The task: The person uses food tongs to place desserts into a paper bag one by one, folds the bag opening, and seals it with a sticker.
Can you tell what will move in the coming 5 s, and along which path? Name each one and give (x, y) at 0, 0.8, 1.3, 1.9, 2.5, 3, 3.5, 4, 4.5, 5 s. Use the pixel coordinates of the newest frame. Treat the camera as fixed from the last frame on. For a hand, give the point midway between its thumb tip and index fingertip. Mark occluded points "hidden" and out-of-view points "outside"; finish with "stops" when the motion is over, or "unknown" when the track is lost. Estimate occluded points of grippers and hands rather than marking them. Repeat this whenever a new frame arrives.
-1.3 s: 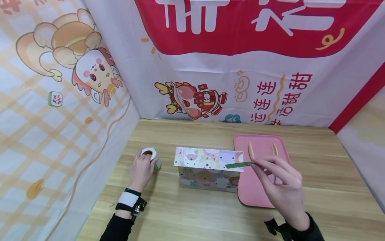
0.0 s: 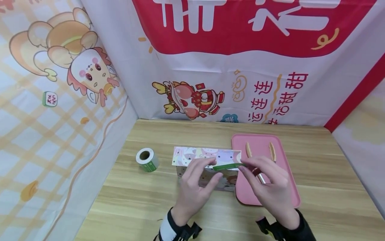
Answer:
green sticker: (227, 167) (224, 165) (209, 166) (209, 168) (209, 166) (208, 166) stops
left hand: (216, 166) (215, 172) (205, 172) (206, 175) (206, 174) (206, 174) (205, 172) (206, 168) (206, 169) (205, 172)
right hand: (239, 165) (228, 161) (209, 159) (207, 161) (206, 160) (206, 158) (206, 152) stops

